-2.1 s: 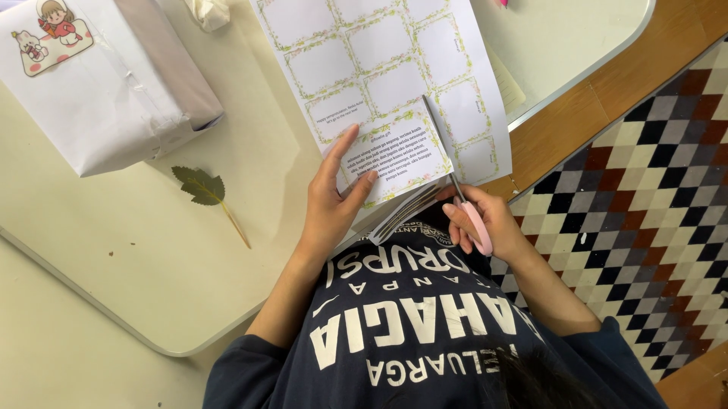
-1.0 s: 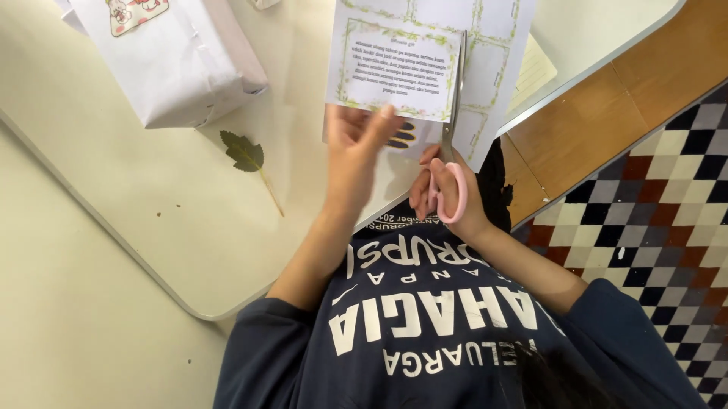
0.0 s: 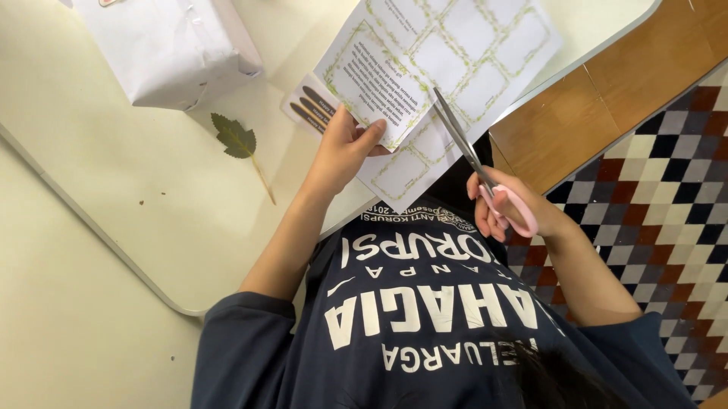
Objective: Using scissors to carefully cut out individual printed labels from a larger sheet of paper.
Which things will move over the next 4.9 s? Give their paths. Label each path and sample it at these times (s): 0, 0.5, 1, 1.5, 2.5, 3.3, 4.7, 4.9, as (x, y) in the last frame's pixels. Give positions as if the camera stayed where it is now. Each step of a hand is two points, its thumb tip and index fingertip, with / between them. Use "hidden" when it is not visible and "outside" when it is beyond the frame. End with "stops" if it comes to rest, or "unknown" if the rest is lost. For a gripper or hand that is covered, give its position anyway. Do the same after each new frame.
pink-handled scissors: (483, 176) (477, 161) (484, 146) (478, 154) (481, 141) (502, 137) stops
sheet of floral-bordered labels: (446, 66) (447, 54) (459, 49) (456, 56) (455, 29) (478, 36) (472, 48) (472, 49)
floral label with printed message: (375, 86) (378, 74) (383, 76) (385, 78) (417, 116) (389, 73) stops
left hand: (381, 123)/(375, 93) (383, 115)/(380, 82) (389, 119)/(389, 88) (387, 119)/(386, 90) (456, 136)/(455, 176) (401, 118)/(397, 99) (396, 122)/(399, 114) (395, 122)/(398, 114)
right hand: (500, 195)/(468, 198) (502, 179)/(462, 186) (518, 156)/(469, 176) (505, 168)/(462, 186) (501, 166)/(444, 139) (523, 154)/(484, 169) (518, 151)/(489, 173) (511, 153)/(492, 172)

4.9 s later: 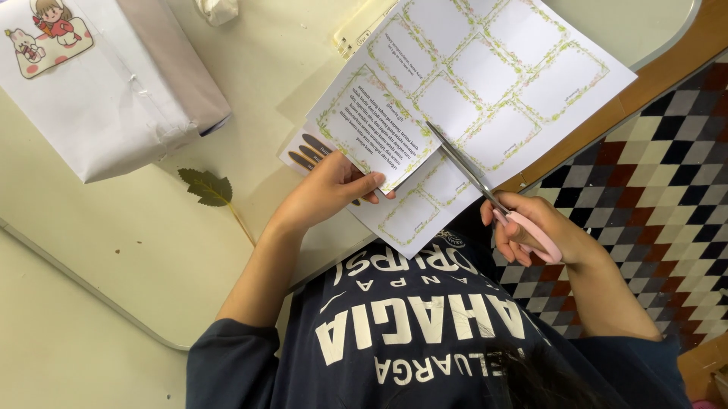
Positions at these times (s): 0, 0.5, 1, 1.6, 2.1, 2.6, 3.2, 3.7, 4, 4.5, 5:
pink-handled scissors: (490, 198) (489, 198) (488, 199) (488, 197) (488, 196) (487, 194) (488, 223) (469, 216) (463, 217) (458, 208) (456, 203)
sheet of floral-bordered labels: (466, 100) (465, 100) (463, 100) (460, 100) (458, 101) (457, 99) (464, 123) (455, 137) (453, 140) (455, 133) (454, 126)
floral label with printed message: (378, 126) (377, 126) (376, 127) (376, 127) (376, 128) (376, 126) (382, 138) (386, 151) (385, 152) (388, 149) (387, 145)
left hand: (380, 182)/(384, 163) (380, 182)/(384, 163) (378, 182)/(382, 165) (380, 182)/(386, 165) (379, 182)/(384, 162) (381, 182)/(385, 163) (392, 156)/(378, 136) (398, 168)/(377, 144) (399, 169)/(379, 141) (399, 170)/(384, 148) (395, 166)/(383, 147)
right hand: (501, 226)/(483, 227) (495, 225)/(482, 226) (492, 227)/(481, 226) (488, 228)/(482, 226) (488, 228)/(483, 224) (484, 227)/(483, 223) (510, 264)/(477, 253) (484, 252)/(455, 239) (478, 250)/(452, 240) (471, 248)/(443, 230) (466, 242)/(441, 226)

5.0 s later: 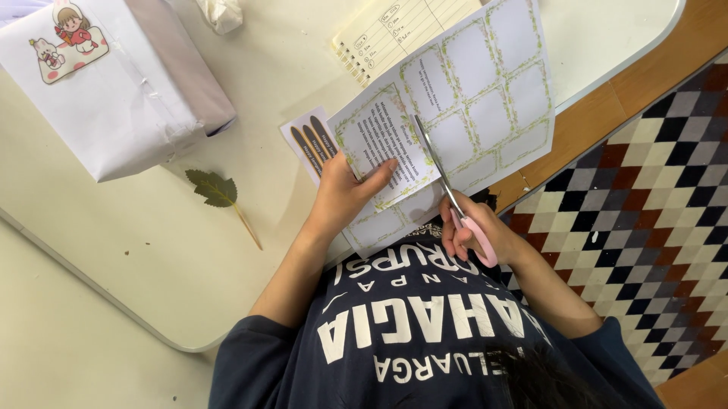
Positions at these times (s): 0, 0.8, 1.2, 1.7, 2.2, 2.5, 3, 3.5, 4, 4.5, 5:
left hand: (393, 165)/(380, 147) (356, 137)/(351, 122) (354, 138)/(350, 123) (352, 139)/(348, 123) (351, 138)/(348, 123) (352, 138)/(348, 122) (350, 138)/(346, 122) (349, 139)/(345, 123) (353, 142)/(348, 121) (358, 145)/(351, 117) (365, 148)/(360, 120)
right hand: (464, 238)/(440, 225) (461, 226)/(440, 225) (457, 227)/(441, 224) (454, 227)/(441, 223) (449, 227)/(440, 224) (446, 226)/(440, 224) (442, 222)/(441, 222) (438, 221)/(442, 223) (453, 222)/(439, 223) (451, 222)/(439, 216) (446, 229)/(435, 211)

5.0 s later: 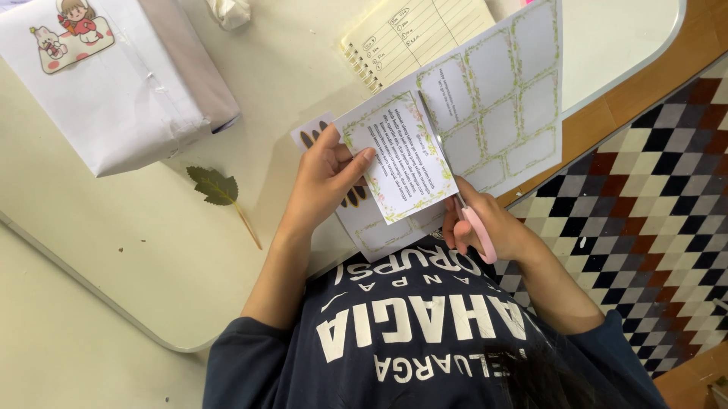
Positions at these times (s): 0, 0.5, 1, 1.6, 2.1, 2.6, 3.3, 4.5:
pink-handled scissors: (458, 193) (456, 190) (456, 192) (465, 204) (470, 209) (465, 207) (597, 128) (608, 150)
sheet of floral-bordered labels: (461, 132) (459, 130) (460, 130) (461, 136) (460, 131) (440, 151) stops
floral label with printed message: (399, 156) (397, 154) (396, 154) (403, 160) (400, 161) (395, 158) (334, 154) (365, 164)
left hand: (375, 150)/(370, 122) (374, 148)/(368, 117) (373, 148)/(365, 115) (383, 143)/(372, 112) (376, 148)/(365, 111) (371, 145)/(360, 109) (308, 149)/(300, 129) (330, 215)/(326, 166)
right hand: (454, 233)/(440, 215) (451, 221)/(439, 214) (442, 212)/(439, 211) (455, 217)/(443, 218) (447, 214)/(431, 205) (434, 205)/(424, 196) (562, 151)/(546, 124) (555, 164)/(585, 150)

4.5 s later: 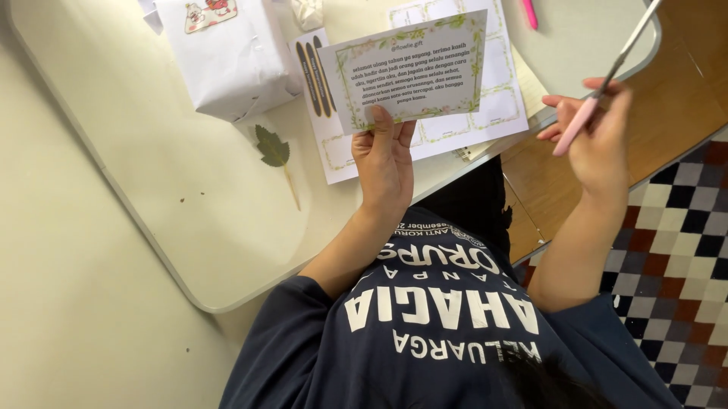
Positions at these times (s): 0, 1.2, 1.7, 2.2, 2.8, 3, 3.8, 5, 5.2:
pink-handled scissors: (605, 84) hidden (536, 28) (505, 67) (603, 65) (588, 75) (506, 151) stops
floral label with printed message: (407, 74) (464, 97) (484, 148) (441, 150) (463, 78) (429, 42) (445, 79) stops
left hand: (377, 113)/(376, 84) (437, 115)/(439, 106) (464, 137)/(465, 123) (430, 133)/(433, 82) (441, 102)/(440, 91) (421, 77)/(417, 69) (440, 99)/(425, 88) stops

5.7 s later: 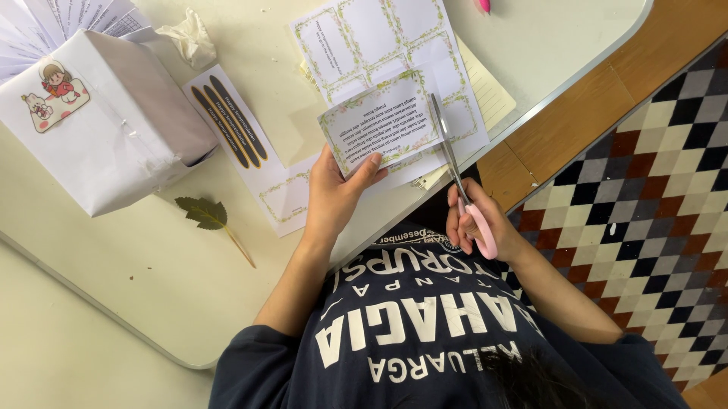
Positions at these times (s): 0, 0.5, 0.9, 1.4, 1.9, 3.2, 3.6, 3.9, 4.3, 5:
pink-handled scissors: (460, 186) (459, 186) (458, 185) (458, 184) (463, 186) (455, 192) (448, 184) (480, 166) (499, 138) (440, 167)
floral label with printed message: (380, 123) (380, 123) (380, 123) (379, 123) (384, 136) (380, 155) (376, 152) (356, 145) (353, 157) (400, 248)
left hand: (378, 155)/(363, 136) (378, 155)/(364, 137) (378, 156)/(363, 136) (378, 156)/(362, 136) (380, 171)/(365, 148) (376, 195)/(364, 170) (371, 187)/(358, 164) (355, 180)/(340, 159) (356, 195)/(338, 172) (386, 224)/(360, 186)
right hand: (462, 217)/(449, 205) (455, 214)/(448, 204) (453, 212)/(449, 204) (450, 212)/(448, 204) (464, 220)/(449, 205) (444, 225)/(443, 212) (436, 215)/(439, 207) (474, 206)/(459, 178) (432, 176)/(467, 147) (423, 218)/(428, 185)

